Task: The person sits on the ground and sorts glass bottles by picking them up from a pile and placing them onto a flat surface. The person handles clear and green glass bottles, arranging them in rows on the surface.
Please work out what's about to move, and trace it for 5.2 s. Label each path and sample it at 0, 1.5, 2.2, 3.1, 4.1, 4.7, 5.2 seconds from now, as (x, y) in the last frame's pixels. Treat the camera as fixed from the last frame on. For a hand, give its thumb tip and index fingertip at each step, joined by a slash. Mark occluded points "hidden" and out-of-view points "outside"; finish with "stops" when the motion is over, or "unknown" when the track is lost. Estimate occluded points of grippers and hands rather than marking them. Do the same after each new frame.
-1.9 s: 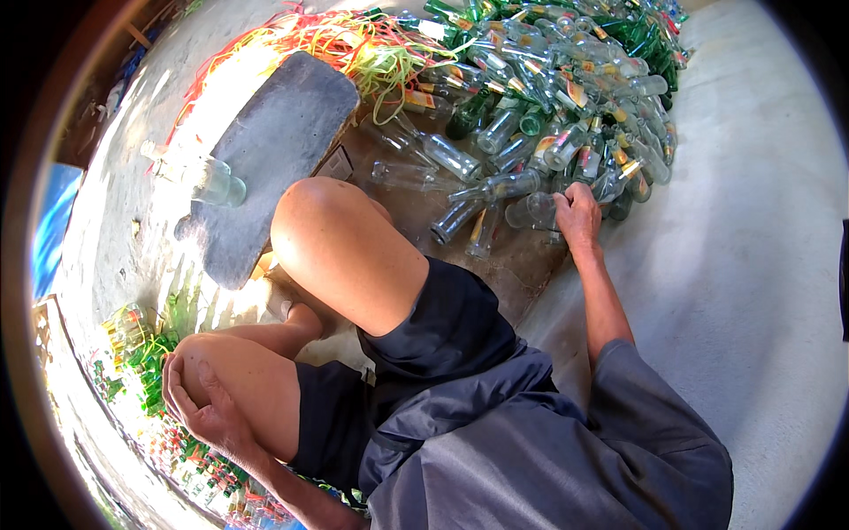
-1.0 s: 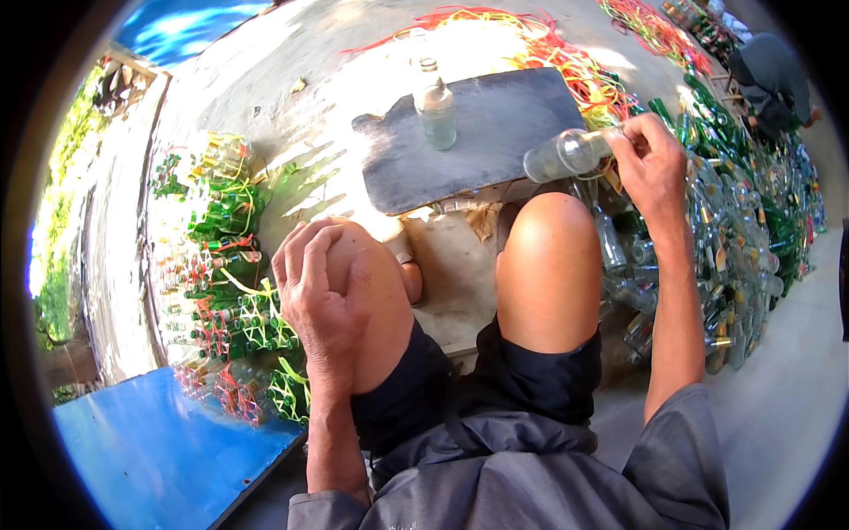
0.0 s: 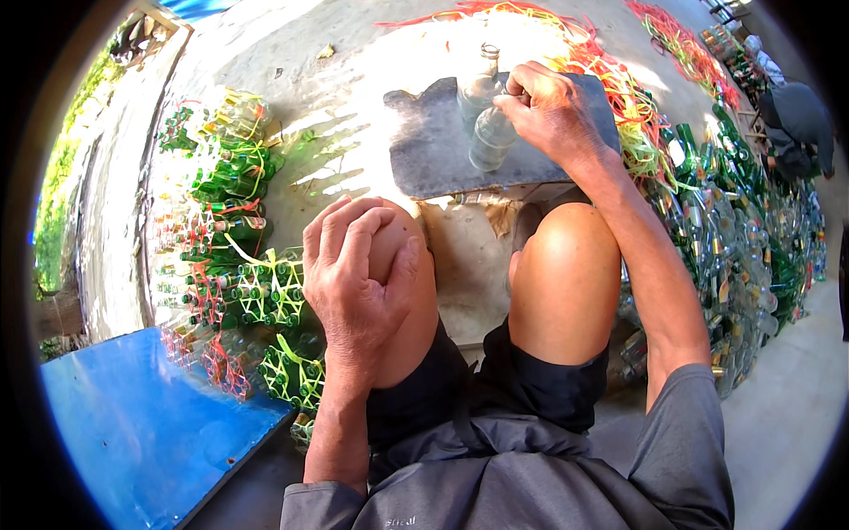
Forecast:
right hand: (506, 100)/(522, 97) (487, 91)/(502, 88) (472, 91)/(474, 81) (684, 331)/(688, 331) (720, 355)/(734, 347) stops

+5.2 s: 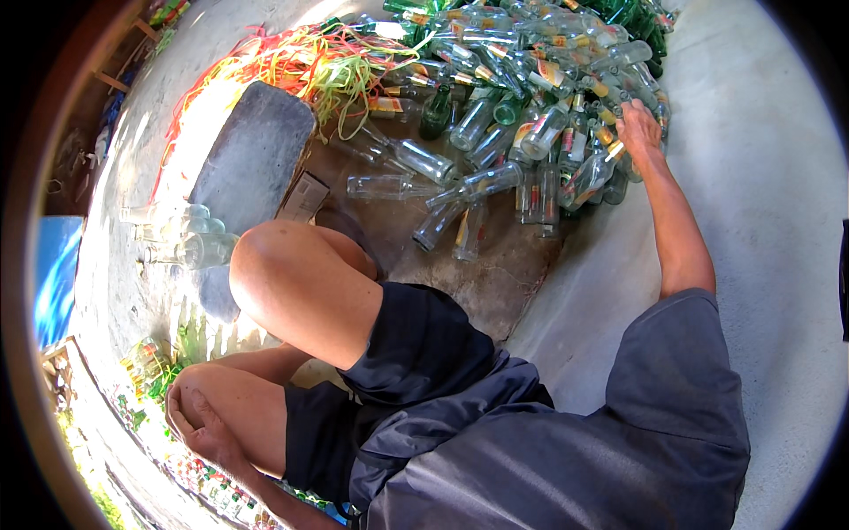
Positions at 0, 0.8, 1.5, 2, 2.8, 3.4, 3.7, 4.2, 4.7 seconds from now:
clear glass bottle: hidden (654, 124) (663, 76) (297, 101) (189, 184) (196, 190) stops
left hand: (189, 394)/(174, 387) (190, 394)/(173, 386) (197, 403)/(174, 389) (202, 398)/(182, 393) (203, 401)/(187, 396) stops
right hand: (620, 121)/(624, 111) (654, 117)/(663, 108) (664, 59)/(677, 55) (315, 45)/(325, 31) (155, 174)/(162, 154) (162, 177)/(169, 159) (161, 178)/(168, 160) (156, 181)/(165, 162) (153, 185)/(165, 164)

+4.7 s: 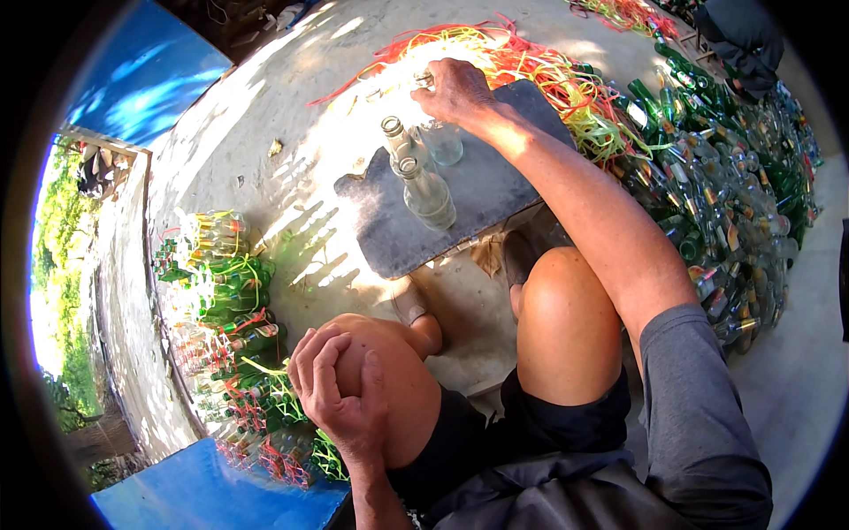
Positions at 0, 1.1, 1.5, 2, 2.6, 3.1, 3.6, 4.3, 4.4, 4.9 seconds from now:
clear bottle with gold labels: (728, 339) (728, 339) (728, 339) (728, 339) (728, 339) (728, 339) (728, 339) (724, 345) (724, 348) (715, 364)
left hand: (368, 359)/(346, 343) (352, 344)/(332, 323) (342, 342)/(321, 322) (350, 339)/(325, 317) (345, 337)/(321, 314) (342, 335)/(317, 312) stops
right hand: (412, 93)/(434, 84) (489, 139)/(500, 136) (657, 279)/(655, 279) (738, 329)/(745, 328) (753, 319)/(764, 317) (748, 312)/(751, 312) (747, 312)/(748, 313) (746, 323)/(748, 322) (745, 327)/(746, 328) (728, 347)/(735, 351)

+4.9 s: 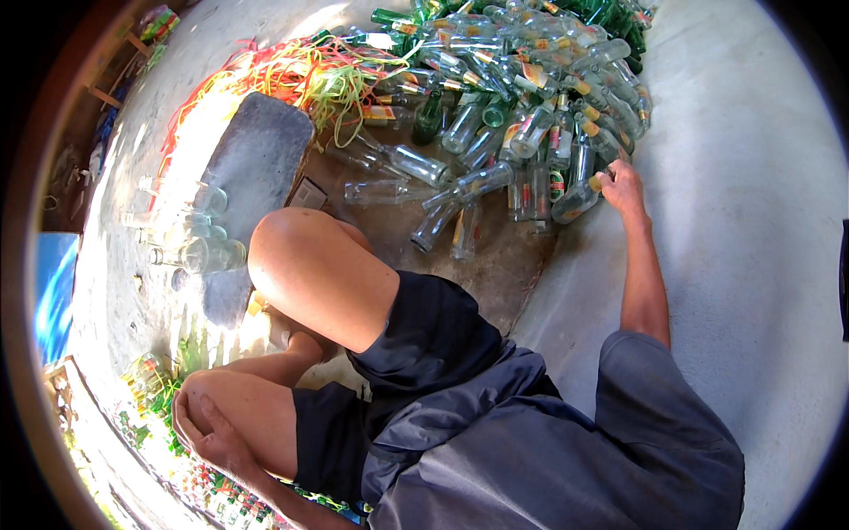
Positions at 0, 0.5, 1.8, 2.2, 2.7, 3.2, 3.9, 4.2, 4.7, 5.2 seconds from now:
clear bottle with gold labels: (578, 200) (560, 198) (200, 212) (199, 219) (203, 216) (206, 215) stops
right hand: (600, 174)/(611, 174) (591, 171)/(602, 168) (178, 185)/(167, 166) (176, 199)/(171, 180) (175, 202)/(178, 181) (178, 201)/(178, 181) (278, 192)/(281, 180) (470, 152)/(474, 145) (569, 131)/(581, 112) (580, 132)/(586, 120)

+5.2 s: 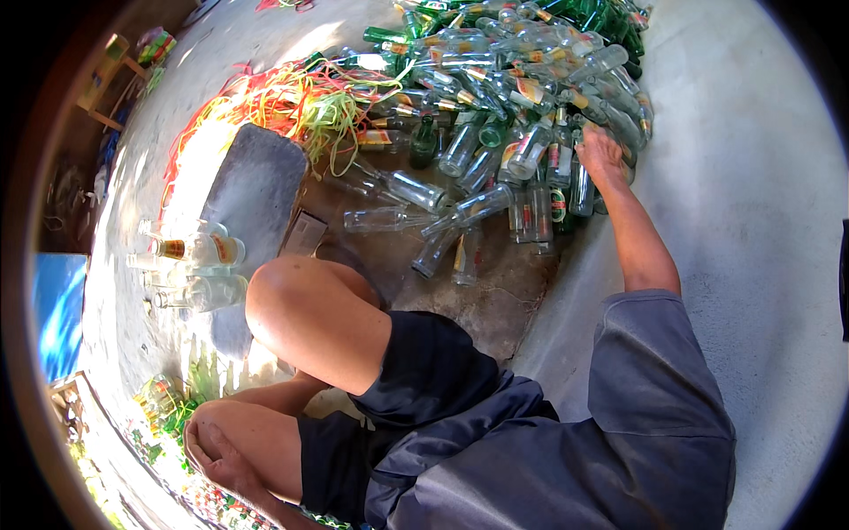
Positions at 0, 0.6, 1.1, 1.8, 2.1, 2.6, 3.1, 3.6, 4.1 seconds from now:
clear bottle with gold neck and red label: (620, 166) (614, 161) (632, 166) (328, 170) (239, 234) (225, 264) (226, 266) (222, 270) (215, 264)
right hand: (580, 148)/(586, 135) (608, 145)/(616, 139) (639, 125)/(652, 125) (320, 134)/(332, 124) (215, 219)/(225, 199) (203, 260)/(208, 240) (197, 263)/(203, 241) (194, 268)/(196, 252) (206, 278)/(205, 250)

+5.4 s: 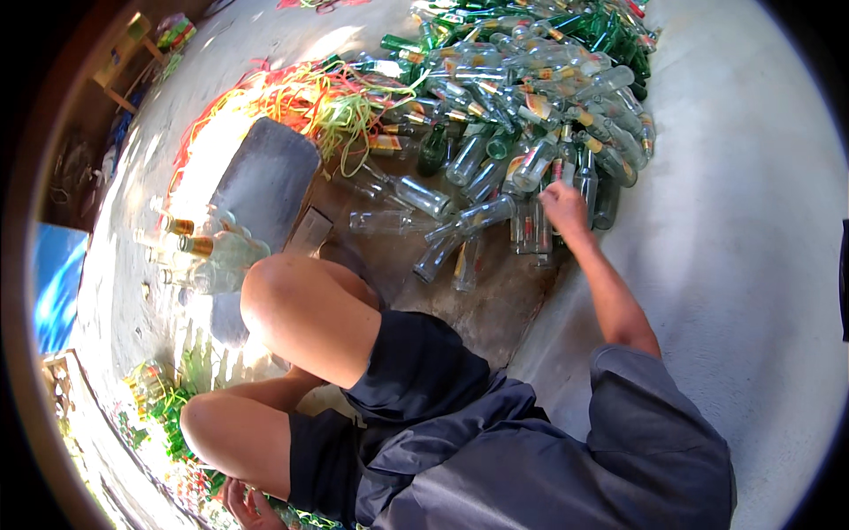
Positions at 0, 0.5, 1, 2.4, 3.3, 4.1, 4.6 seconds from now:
clear glass bottle: hidden hidden hidden (634, 147) (630, 130) (251, 174) (217, 192)
left hand: (250, 491)/(242, 482) (290, 500)/(283, 497) (305, 488)/(299, 487) (309, 480)/(304, 477) (323, 484)/(318, 479) (204, 463)/(190, 452) (212, 421)/(194, 418)
right hand: (539, 193)/(546, 191) (602, 134)/(616, 121) (599, 133)/(609, 120) (639, 132)/(648, 128) (639, 104)/(654, 101) (238, 139)/(249, 123) (191, 176)/(200, 158)

